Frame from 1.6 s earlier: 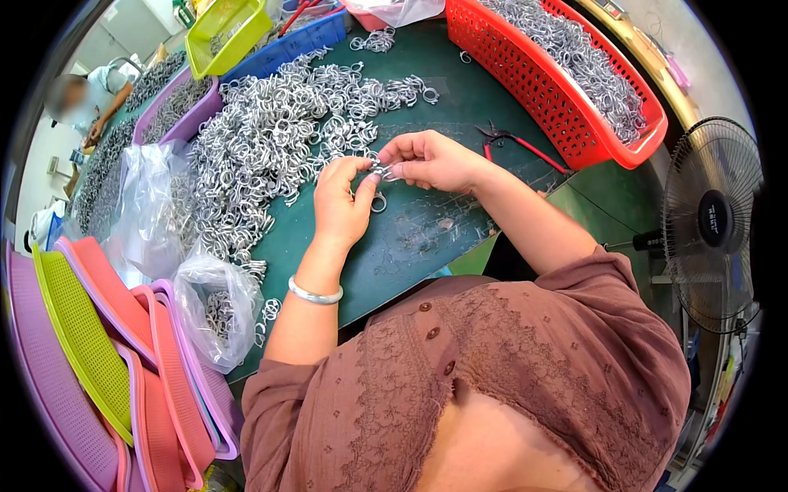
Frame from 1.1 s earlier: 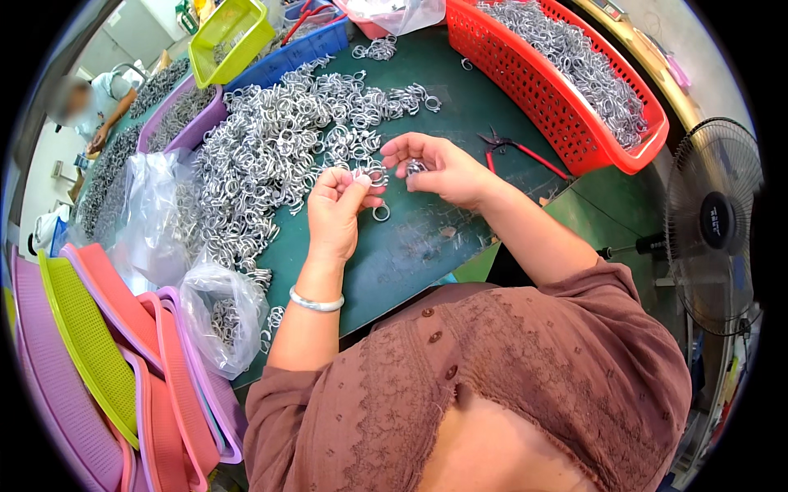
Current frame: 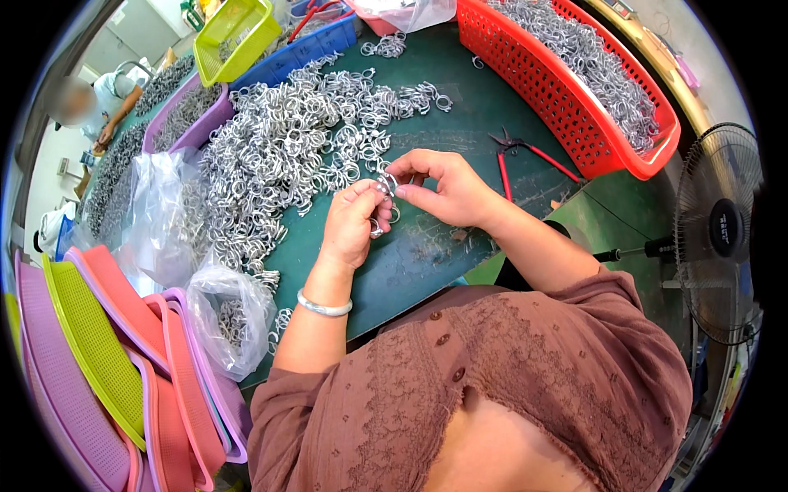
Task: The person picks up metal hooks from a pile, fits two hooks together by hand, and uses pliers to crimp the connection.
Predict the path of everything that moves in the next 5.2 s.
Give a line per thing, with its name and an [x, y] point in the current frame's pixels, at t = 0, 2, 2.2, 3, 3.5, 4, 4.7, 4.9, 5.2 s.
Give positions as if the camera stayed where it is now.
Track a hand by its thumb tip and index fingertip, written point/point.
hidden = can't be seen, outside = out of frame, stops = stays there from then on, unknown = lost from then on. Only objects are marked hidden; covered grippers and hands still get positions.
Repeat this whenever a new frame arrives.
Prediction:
small bunch of silver ring hooks: [387, 186] [396, 199] [395, 198] [402, 197] [407, 184] [399, 180] [394, 181] stops
left hand: [378, 186]/[386, 194] [389, 201]/[404, 205] [389, 200]/[404, 207] [391, 189]/[398, 196] [403, 197]/[403, 189] [391, 192]/[390, 182] [383, 188]/[384, 175] stops
right hand: [400, 192]/[390, 172] [406, 208]/[394, 185] [406, 206]/[395, 184] [414, 205]/[403, 185] [418, 193]/[409, 170] [409, 189]/[403, 165] [407, 182]/[403, 169] stops

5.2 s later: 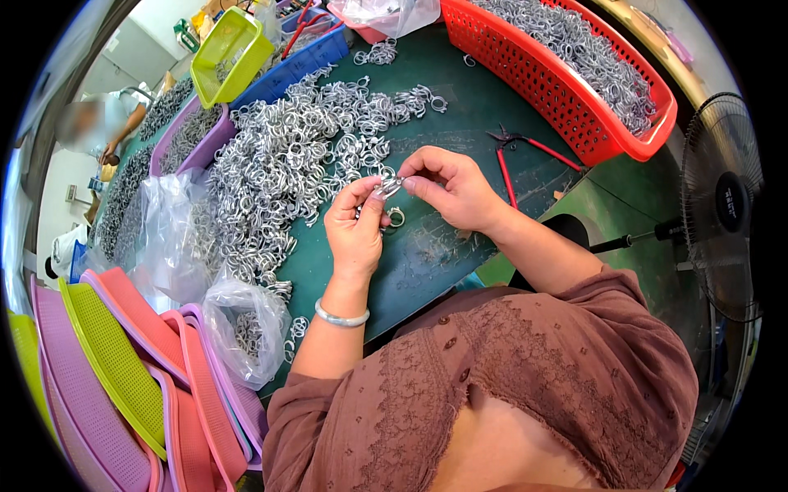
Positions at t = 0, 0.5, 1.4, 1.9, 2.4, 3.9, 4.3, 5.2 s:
small bunch of silver ring hooks: [390, 186] [395, 189] [402, 186] [405, 187] [392, 213] [413, 190] [405, 205] [404, 200]
left hand: [380, 192]/[381, 179] [397, 201]/[395, 177] [406, 200]/[396, 177] [354, 181]/[370, 173] [349, 179]/[369, 172] [407, 208]/[388, 163] [404, 218]/[382, 157] [411, 215]/[372, 149]
right hand: [410, 185]/[405, 176] [418, 183]/[412, 181] [412, 183]/[399, 169] [415, 179]/[404, 173] [396, 227]/[383, 201] [423, 187]/[409, 171] [416, 205]/[399, 200] [416, 193]/[401, 190]

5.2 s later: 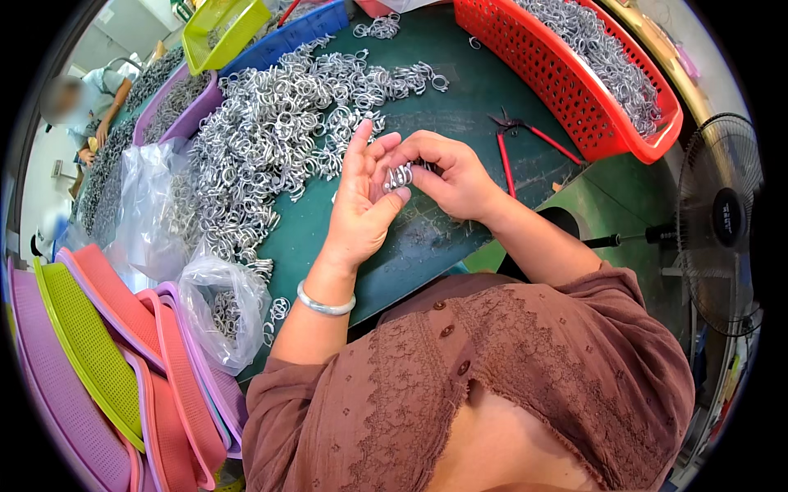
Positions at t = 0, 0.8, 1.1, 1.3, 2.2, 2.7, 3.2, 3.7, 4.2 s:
small bunch of silver ring hooks: [399, 177] outside outside outside hidden hidden hidden hidden hidden
tangled cluster of silver ring hooks: hidden hidden hidden hidden hidden [400, 113] [389, 116] [405, 143] [415, 153]
left hand: [405, 194]/[368, 122] [386, 184]/[385, 152] [380, 182]/[385, 158] [374, 181]/[377, 160] [376, 168]/[368, 152] [404, 159]/[377, 108] [379, 160]/[381, 134] [388, 171]/[386, 146] [404, 203]/[412, 185]
right hand: [412, 171]/[397, 166] outside outside outside [398, 98]/[381, 90] [427, 113]/[408, 96] [412, 123]/[408, 108] [425, 152]/[409, 118] [437, 146]/[424, 122]

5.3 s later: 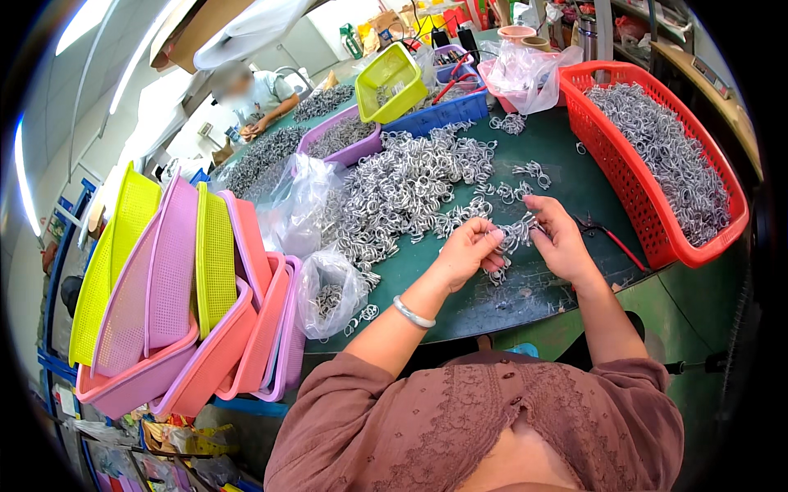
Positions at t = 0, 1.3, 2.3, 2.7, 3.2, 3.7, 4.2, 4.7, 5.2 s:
tangled cluster of silver ring hooks: [516, 234] [487, 256] [467, 244] [465, 247] [478, 245] [455, 236] [511, 215] [517, 177] [537, 217]
left hand: [500, 232]/[497, 236] [479, 264]/[483, 253] [455, 248]/[458, 238] [453, 235]/[457, 238] [469, 246]/[471, 238] [445, 234]/[448, 231] [502, 231]/[506, 207] [524, 186]/[518, 178] [507, 220]/[502, 201]
right hand: [534, 238]/[523, 208] [492, 246]/[485, 222] [478, 246]/[471, 228] [477, 248]/[469, 232] [490, 234]/[481, 227] [462, 296]/[435, 293] [453, 398]/[421, 405] [575, 354]/[557, 371] [558, 223]/[556, 206]

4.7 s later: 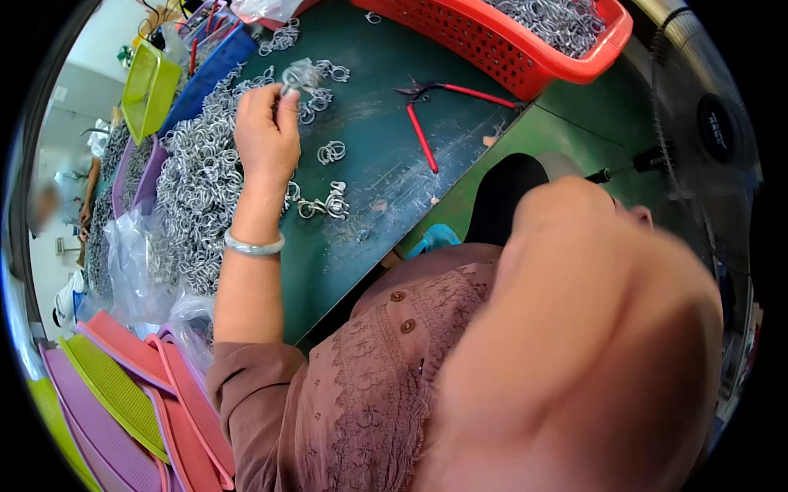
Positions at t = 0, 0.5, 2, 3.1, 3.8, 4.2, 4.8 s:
tangled cluster of silver ring hooks: [304, 84] [358, 112] [336, 56] [365, 113] stops
tangled cluster of silver ring hooks: hidden hidden [265, 173] [265, 173] [265, 173] [252, 187] [245, 186]
left hand: [321, 87]/[309, 83] [326, 134]/[312, 116] [271, 183]/[268, 177] [254, 177]/[241, 163] [295, 192]/[283, 174] [296, 194]/[284, 190] [286, 188]/[275, 179]
right hand: [465, 384]/[437, 438] [389, 104]/[377, 88] [362, 77]/[369, 67] [270, 52]/[264, 21] [308, 132]/[279, 113] [304, 120]/[267, 113] [300, 137]/[270, 124]

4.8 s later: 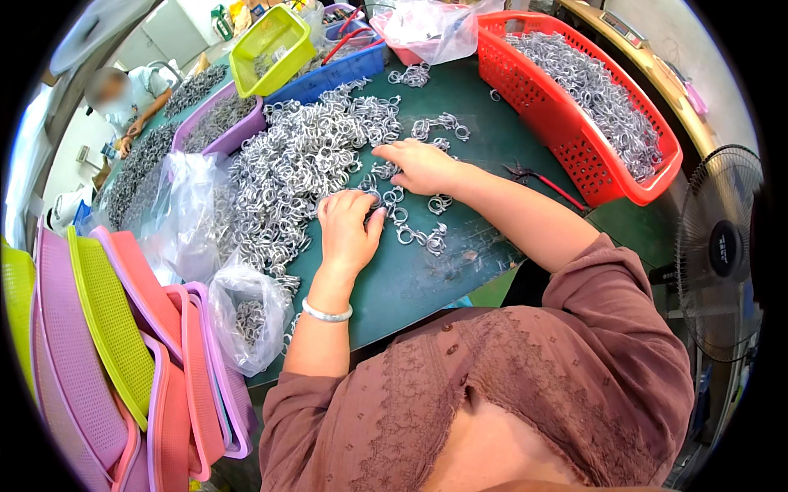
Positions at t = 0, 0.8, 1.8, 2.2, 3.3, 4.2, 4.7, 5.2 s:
tangled cluster of silver ring hooks: [372, 194] [367, 196] [370, 191] [374, 199] [374, 203] [381, 202] [385, 209] [392, 215]
left hand: [381, 212]/[374, 201] [374, 206]/[366, 191] [376, 203]/[366, 185] [371, 200]/[368, 195] [373, 202]/[374, 199] stops
right hand: [401, 173]/[380, 150] [401, 141]/[383, 121] [389, 185]/[376, 156] [390, 194]/[373, 166] [395, 199]/[380, 179] [392, 188]/[376, 174] [400, 202]/[380, 192] [398, 198]/[379, 186]

